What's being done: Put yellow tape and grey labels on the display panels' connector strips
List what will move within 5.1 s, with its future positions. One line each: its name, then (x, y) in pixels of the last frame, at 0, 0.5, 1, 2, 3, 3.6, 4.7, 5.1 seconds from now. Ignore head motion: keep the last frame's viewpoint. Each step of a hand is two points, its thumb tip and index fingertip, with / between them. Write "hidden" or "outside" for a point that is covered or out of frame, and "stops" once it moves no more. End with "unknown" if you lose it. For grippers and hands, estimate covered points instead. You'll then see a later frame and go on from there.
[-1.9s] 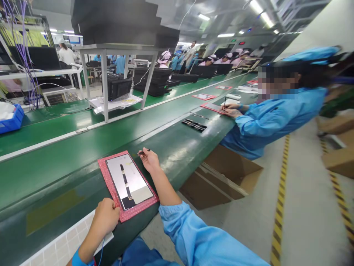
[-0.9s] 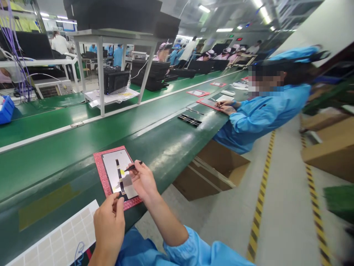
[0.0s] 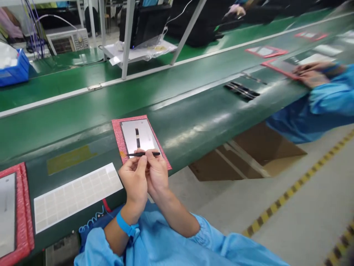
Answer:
black tweezers: (144, 154) (146, 155) (160, 144) (162, 140) (161, 142) (161, 142) (164, 142) (167, 143)
small yellow tape piece: (123, 155) (125, 158) (139, 145) (148, 153) (147, 156) (147, 154) (147, 158) (145, 160)
left hand: (145, 156)/(145, 160) (145, 156)/(142, 157) (152, 162)/(150, 160) (142, 170)/(144, 164) (144, 171)/(145, 163) (144, 172)/(146, 162) (147, 174)/(147, 157) (150, 176)/(149, 158)
right hand: (146, 149)/(144, 153) (149, 151)/(150, 156) (162, 139)/(160, 145) (153, 138)/(162, 142) (152, 141)/(161, 145) (151, 141)/(161, 144) (155, 140)/(163, 143) (158, 139)/(166, 144)

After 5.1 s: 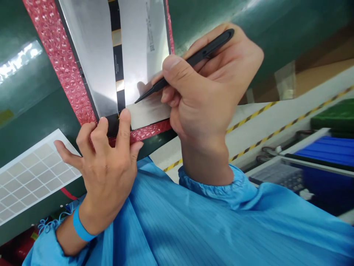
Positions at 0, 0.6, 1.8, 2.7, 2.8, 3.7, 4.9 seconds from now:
black tweezers: (184, 66) (182, 71) (52, 137) (116, 97) (154, 69) (148, 71) (151, 72)
small grey label: (62, 152) (62, 152) (62, 152) (97, 139) (119, 118) (123, 119) (125, 119)
left hand: (131, 144)/(129, 113) (133, 142)/(131, 112) (82, 171)/(60, 151) (76, 172)/(59, 153) (78, 172)/(67, 154) (116, 144)/(112, 123) (117, 142)/(116, 121)
right hand: (158, 55)/(180, 71) (166, 51)/(185, 70) (27, 153)/(61, 129) (80, 104)/(120, 85) (128, 62)/(155, 63) (123, 69)/(150, 70) (124, 70)/(148, 73)

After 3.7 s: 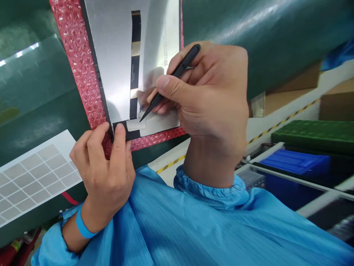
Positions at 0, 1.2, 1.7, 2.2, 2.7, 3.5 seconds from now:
black tweezers: (170, 82) (171, 83) (171, 83) (172, 83) (178, 83) (196, 78)
left hand: (124, 148)/(123, 127) (125, 146)/(127, 126) (127, 148)/(132, 131) (128, 148)/(131, 130) (129, 149)/(137, 123) (124, 153)/(128, 125)
right hand: (146, 77)/(170, 81) (145, 78)/(167, 83) (146, 77)/(169, 83) (145, 78)/(170, 86) (149, 78)/(177, 83) (186, 65)/(201, 75)

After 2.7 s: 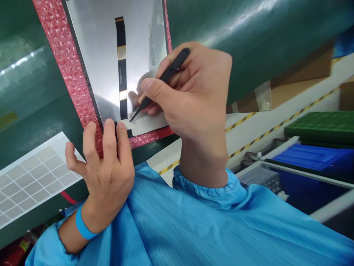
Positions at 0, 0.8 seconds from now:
black tweezers: (160, 84) (181, 78)
left hand: (123, 148)/(128, 124) (119, 153)/(121, 125)
right hand: (133, 81)/(160, 84) (170, 66)/(185, 74)

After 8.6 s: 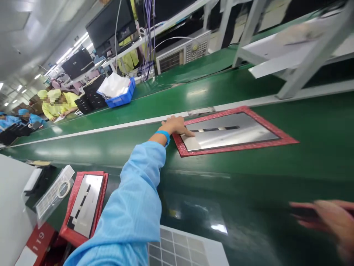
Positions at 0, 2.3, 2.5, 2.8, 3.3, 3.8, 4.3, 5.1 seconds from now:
black tweezers: hidden hidden hidden outside (241, 234) (209, 205) (212, 204) (214, 204)
display panel on pink bubble wrap: (230, 132) (281, 253) (265, 246) outside outside stops
small yellow tape piece: hidden hidden hidden (167, 217) (167, 217) (167, 217) (167, 217) (175, 211)
left hand: (193, 119)/(183, 120) outside outside outside (179, 253)/(180, 237) (180, 215)/(184, 201) stops

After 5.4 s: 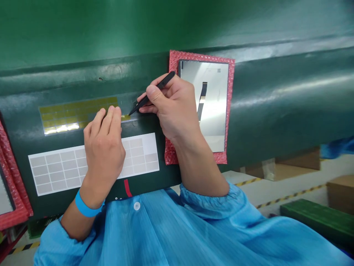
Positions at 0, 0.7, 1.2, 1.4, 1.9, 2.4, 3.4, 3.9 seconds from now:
black tweezers: (152, 94) (191, 91) (246, 119) (242, 118) (245, 115) (247, 116) (255, 116) (264, 117)
small yellow tape piece: (126, 117) (158, 120) (218, 136) (216, 135) (212, 134) (207, 135) (198, 136) (192, 136)
left hand: (117, 129)/(119, 108) (115, 125)/(118, 106) (178, 154)/(191, 141) (187, 153)/(200, 140) (187, 155)/(199, 139) (189, 155)/(200, 139) (186, 154)/(201, 136) (187, 154)/(203, 136)
right hand: (143, 83)/(149, 91) (195, 78)/(185, 88) (248, 106)/(243, 113) (239, 103)/(241, 113) (233, 106)/(245, 112) (231, 108)/(248, 115) (238, 109)/(259, 120) (254, 106)/(264, 119)

